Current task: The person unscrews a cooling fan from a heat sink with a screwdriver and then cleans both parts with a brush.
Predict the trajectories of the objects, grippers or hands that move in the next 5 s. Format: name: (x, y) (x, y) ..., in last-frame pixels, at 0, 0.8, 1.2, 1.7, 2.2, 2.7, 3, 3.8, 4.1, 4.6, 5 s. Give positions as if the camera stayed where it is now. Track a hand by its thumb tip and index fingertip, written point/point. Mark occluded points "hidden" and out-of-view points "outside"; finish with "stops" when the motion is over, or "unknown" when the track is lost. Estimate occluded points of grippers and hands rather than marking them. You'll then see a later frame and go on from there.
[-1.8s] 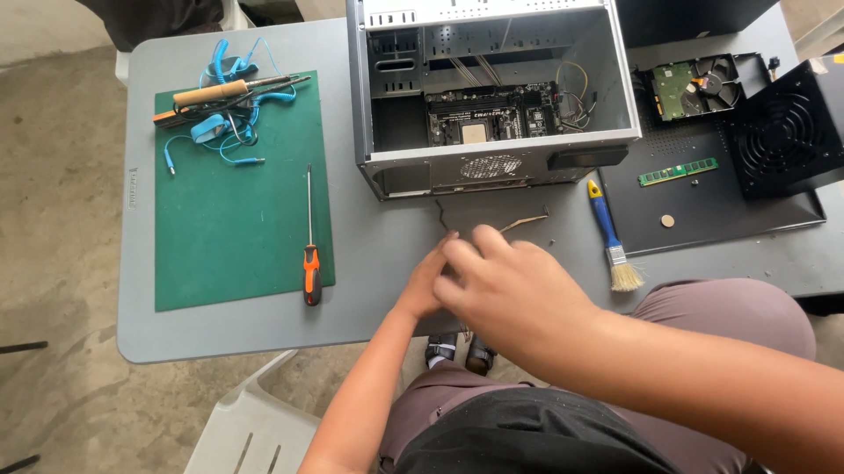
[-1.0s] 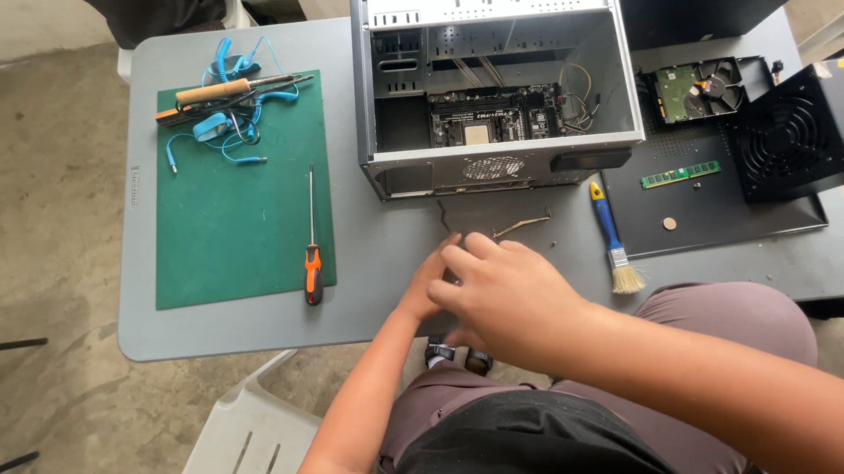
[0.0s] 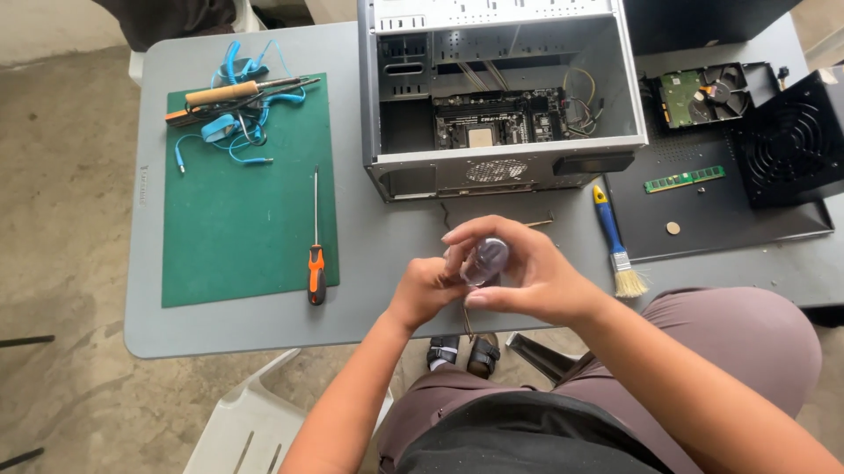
small black cooling fan: hidden hidden (483, 282) (481, 278) (474, 271) (426, 276) (423, 276) (475, 297) (469, 287) (479, 294) (480, 298)
blue and yellow paintbrush: (615, 242) (615, 242) (615, 242) (615, 242) (615, 242) (607, 256) (657, 257) (491, 296) (473, 287) (493, 307) (495, 335)
black-handled screwdriver: (484, 262) (508, 270) (550, 253) (715, 276) (607, 286) (557, 281) stops
left hand: (473, 288)/(461, 288) (476, 288)/(456, 295) (481, 292)/(480, 283) (463, 295)/(468, 233) (482, 301)/(473, 238) (426, 303)/(431, 228) (429, 320)/(425, 227) (447, 345)/(461, 284) (425, 331)/(436, 303) (428, 340)/(432, 318) (430, 329)/(434, 331)
right hand: (463, 303)/(448, 237) (456, 291)/(453, 271) (492, 268)/(493, 251) (552, 287)/(537, 281) (531, 317)/(527, 308) (597, 289)/(620, 275) (639, 291)/(657, 287) (474, 341)/(477, 254) (472, 330)/(471, 241) (479, 338)/(480, 247) (473, 341)/(483, 254)

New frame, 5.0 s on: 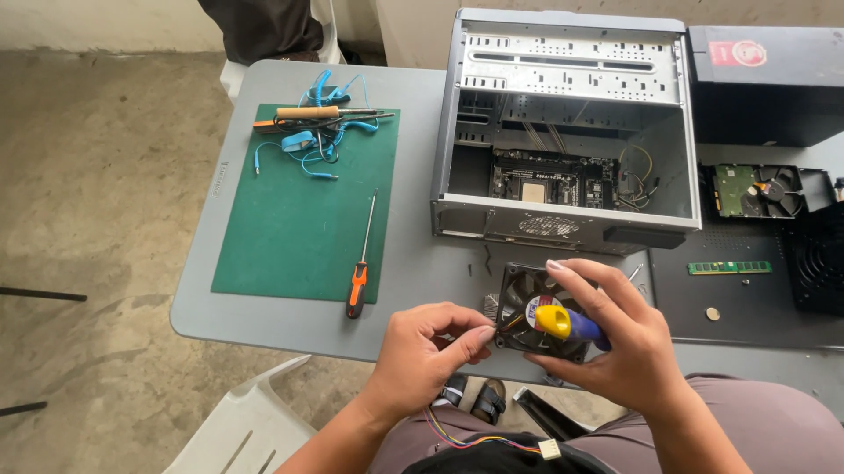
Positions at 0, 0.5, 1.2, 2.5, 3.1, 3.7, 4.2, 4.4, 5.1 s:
small black cooling fan: (542, 312) (572, 327) (598, 330) (599, 361) (597, 366) (606, 372) (590, 305) (574, 297) (558, 286)
blue and yellow paintbrush: (583, 328) (634, 348) (679, 345) (655, 356) (670, 355) (702, 357) (627, 318) (624, 322) (666, 337)
left hand: (489, 332)/(491, 336) (505, 350)/(507, 345) (507, 371)/(536, 354) (557, 388)/(572, 380) (558, 393)/(566, 372) (577, 416)/(583, 402) (562, 324)/(574, 304) (572, 341)/(553, 275) (552, 330)/(550, 282)
right hand: (526, 353)/(554, 271) (547, 371)/(593, 280) (589, 389)/(617, 272) (563, 379)/(613, 303) (562, 426)/(563, 312) (576, 427)/(564, 322) (573, 334)/(555, 291) (560, 353)/(590, 270) (573, 336)/(608, 298)

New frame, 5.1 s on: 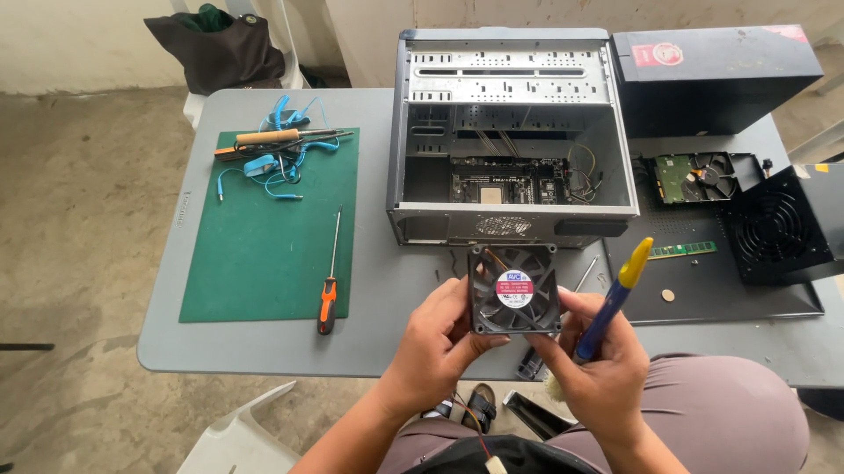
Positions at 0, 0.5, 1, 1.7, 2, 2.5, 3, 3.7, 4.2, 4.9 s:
small black cooling fan: (513, 288) (512, 296) (536, 304) (517, 282) (512, 279) (510, 282) (508, 284) (515, 304) (514, 307) (520, 299)
blue and yellow paintbrush: (597, 325) (626, 330) (691, 402) (684, 351) (672, 341) (640, 347) (635, 370) (604, 352) (637, 345) (636, 335)
left hand: (507, 331)/(505, 286) (500, 338)/(462, 341) (511, 343)/(505, 335) (500, 316)/(498, 307) (498, 316)/(493, 297) (488, 313)/(489, 315) (493, 318)/(485, 324) (506, 335)/(500, 327) (502, 339)/(484, 342) (503, 333)/(483, 341)
right hand: (534, 335)/(562, 296) (588, 342)/(589, 361) (602, 349)/(558, 344) (590, 301)/(560, 311) (578, 298)/(555, 308) (551, 330)/(533, 318) (542, 356)/(521, 349) (537, 307)/(524, 301) (554, 315)/(534, 312) (554, 306)/(550, 298)

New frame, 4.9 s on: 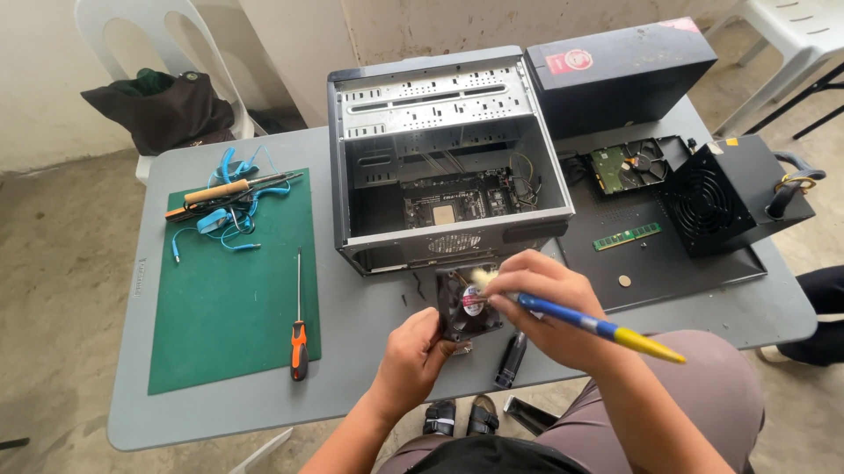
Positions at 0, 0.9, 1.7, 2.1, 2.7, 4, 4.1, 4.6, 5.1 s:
small black cooling fan: (470, 300) (487, 311) (503, 292) (492, 302) (479, 290) (492, 305) (488, 307) (489, 299) (486, 296)
blue and yellow paintbrush: (567, 315) (545, 268) (639, 302) (644, 323) (582, 368) (582, 367) (590, 379) (590, 388) (595, 381)
left hand: (459, 335)/(441, 347) (465, 325)/(458, 345) (498, 325)/(485, 328) (474, 319)/(443, 345) (465, 312)/(448, 336) (475, 329)/(462, 345) (464, 321)/(453, 341) (483, 326)/(472, 344) (484, 328)/(475, 340)
right hand: (491, 302)/(486, 295) (511, 294)/(508, 268) (557, 271)/(534, 300) (565, 284)/(546, 316) (504, 321)/(519, 326) (524, 321)/(534, 330) (504, 341)/(522, 348) (511, 342)/(527, 352) (503, 345)/(517, 353)

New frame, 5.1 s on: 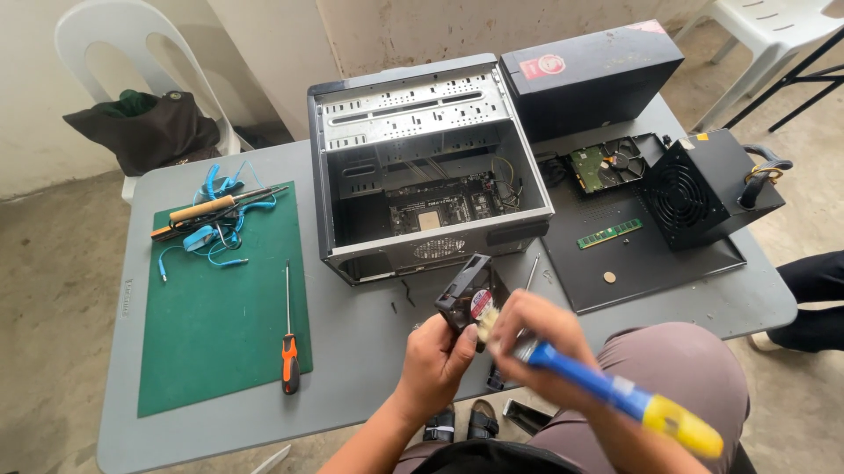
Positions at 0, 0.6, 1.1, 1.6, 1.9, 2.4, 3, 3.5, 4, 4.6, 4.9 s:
small black cooling fan: (473, 299) (468, 298) (467, 293) (456, 297) (455, 297) (446, 305) (479, 297) (477, 306) (465, 310) (479, 339) (480, 339)
blue and yellow paintbrush: (580, 377) (560, 356) (558, 347) (548, 344) (559, 328) (512, 327) (595, 325) (595, 310) (631, 284) (561, 274) (540, 281)
left hand: (472, 330)/(464, 343) (465, 321)/(454, 346) (468, 310)/(460, 338) (458, 313)/(451, 342) (456, 316)/(444, 344) (442, 328)/(433, 347) (483, 331)/(468, 347) (481, 337)/(466, 343) (460, 335)/(444, 348) (468, 353)/(455, 357) (465, 356)/(454, 357)
right hand: (490, 346)/(503, 353) (506, 319)/(517, 329) (515, 315)/(516, 320) (503, 323)/(502, 328) (490, 317)/(500, 324) (485, 331)/(484, 328) (497, 284)/(507, 304) (491, 287)/(505, 323) (544, 255)/(542, 280) (499, 274)/(521, 290) (490, 292)/(515, 303)

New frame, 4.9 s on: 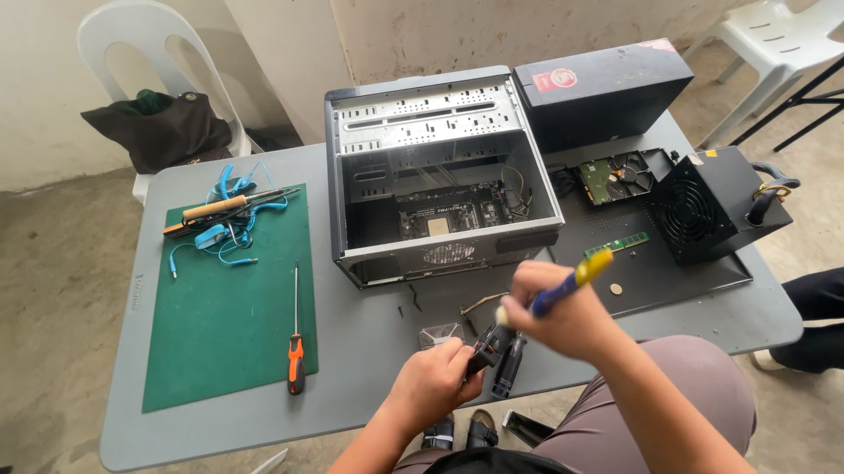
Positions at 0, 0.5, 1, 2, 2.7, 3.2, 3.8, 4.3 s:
small black cooling fan: (491, 349) (483, 344) (459, 332) (464, 336) (482, 323) (436, 312) (396, 320) (436, 338)
blue and yellow paintbrush: (554, 294) (575, 284) (649, 361) (574, 368) (542, 387) (556, 352) (578, 299) (566, 281)
left hand: (475, 365)/(464, 365) (468, 361)/(466, 365) (433, 326)/(439, 354) (432, 331)/(444, 362) (468, 348)/(466, 341) (428, 341)/(427, 344) (388, 347)/(366, 370) (416, 357)/(425, 344)
right hand: (504, 302)/(529, 314) (517, 282)/(537, 294) (539, 310)/(532, 310) (500, 349)/(482, 291) (486, 362)/(502, 282) (502, 333)/(503, 291) (595, 311)/(620, 287) (474, 364)/(462, 308)

